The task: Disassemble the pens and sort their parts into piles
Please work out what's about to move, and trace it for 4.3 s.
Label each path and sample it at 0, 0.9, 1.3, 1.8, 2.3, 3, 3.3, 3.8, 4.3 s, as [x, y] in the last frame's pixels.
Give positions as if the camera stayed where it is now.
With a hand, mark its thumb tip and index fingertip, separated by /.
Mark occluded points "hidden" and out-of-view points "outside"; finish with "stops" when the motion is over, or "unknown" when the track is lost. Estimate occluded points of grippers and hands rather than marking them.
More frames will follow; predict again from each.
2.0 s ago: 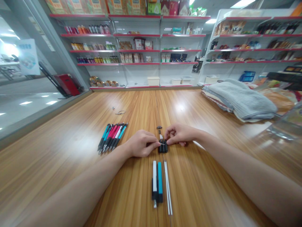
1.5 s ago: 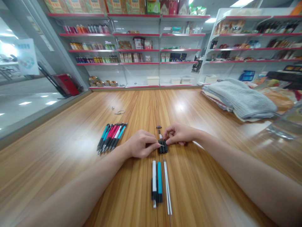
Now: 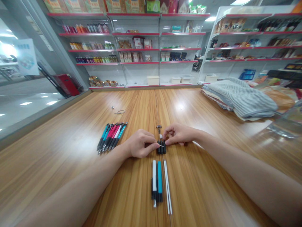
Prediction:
left hand: [158, 147]/[153, 151] [154, 135]/[152, 139] [154, 134]/[152, 138] [152, 131]/[148, 136] [153, 131]/[148, 137] [153, 132]/[150, 138] [154, 133]/[153, 136] [155, 133]/[156, 135] [156, 133]/[157, 133]
right hand: [167, 145]/[165, 141] [160, 136]/[159, 133] [161, 132]/[161, 132] [165, 129]/[167, 130] [164, 132]/[167, 132] [166, 132]/[165, 132] [166, 132]/[162, 132] [163, 132]/[163, 132] [163, 132]/[163, 132]

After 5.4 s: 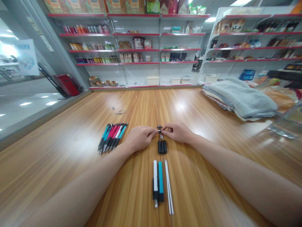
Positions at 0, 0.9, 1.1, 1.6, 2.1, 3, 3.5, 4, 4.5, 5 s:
white ink refill: hidden hidden hidden hidden hidden hidden hidden [174, 118] [172, 116] [181, 142]
left hand: [156, 133]/[158, 134] [157, 133]/[156, 134] [157, 133]/[156, 134] [157, 133]/[156, 134] [157, 133]/[156, 135] [157, 132]/[155, 136] [157, 132]/[155, 136] [153, 129]/[151, 133] stops
right hand: [164, 132]/[164, 132] [164, 131]/[164, 132] [164, 132]/[164, 132] [163, 132]/[164, 132] [164, 131]/[164, 132] [164, 131]/[162, 130] [164, 128]/[163, 130] [180, 119]/[178, 118] [177, 120]/[172, 117] [184, 137]/[182, 140]

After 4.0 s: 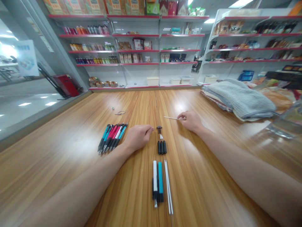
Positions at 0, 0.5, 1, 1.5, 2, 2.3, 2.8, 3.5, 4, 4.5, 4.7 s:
white ink refill: [174, 119] [171, 117] [181, 143] [177, 186] [177, 185] [174, 189] [172, 188] stops
right hand: [180, 119]/[178, 119] [176, 120]/[171, 117] [184, 137]/[181, 140] [182, 172]/[176, 178] [180, 163]/[175, 167] [179, 167]/[174, 171] [174, 169]/[166, 168] [174, 169]/[169, 173] [174, 176]/[165, 178] stops

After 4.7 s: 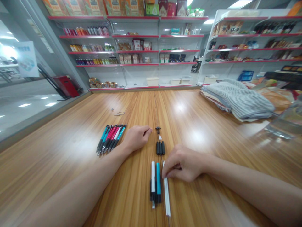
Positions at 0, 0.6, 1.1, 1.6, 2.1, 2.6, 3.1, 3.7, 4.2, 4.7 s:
left hand: [152, 130]/[149, 135] [151, 129]/[150, 132] [171, 144]/[185, 140] [161, 134]/[163, 132] [161, 135]/[165, 133] [162, 136]/[164, 136] [164, 138]/[165, 138] stops
right hand: [171, 176]/[164, 179] [169, 171]/[162, 170] [166, 151]/[166, 148] [169, 137]/[168, 138] [173, 131]/[177, 142] [173, 130]/[181, 141] [173, 131]/[177, 137] [174, 130]/[177, 136] [172, 133]/[175, 136] [170, 135]/[174, 138]

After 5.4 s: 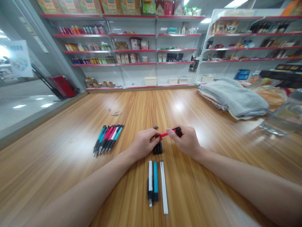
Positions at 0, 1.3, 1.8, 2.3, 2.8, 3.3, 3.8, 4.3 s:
left hand: [161, 138]/[161, 138] [151, 136]/[149, 140] [149, 135]/[151, 136] [153, 135]/[152, 138] [152, 135]/[153, 137] [152, 135]/[155, 136] stops

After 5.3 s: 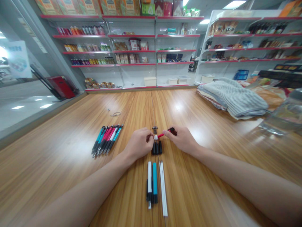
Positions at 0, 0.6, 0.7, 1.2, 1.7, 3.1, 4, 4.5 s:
red pen barrel with black clip: [167, 132] [167, 132] [167, 132] [166, 133] [132, 175] [144, 178] [147, 175] [139, 164]
left hand: [152, 136]/[154, 140] [152, 136]/[153, 140] [152, 135]/[155, 137] [159, 134]/[160, 136] [133, 159]/[128, 166] [140, 214]/[152, 163] [145, 188]/[149, 174] [140, 173]/[135, 176]
right hand: [165, 131]/[169, 137] [165, 131]/[169, 136] [165, 131]/[169, 135] [165, 135]/[167, 139] [167, 134]/[166, 138] [165, 142]/[165, 143] stops

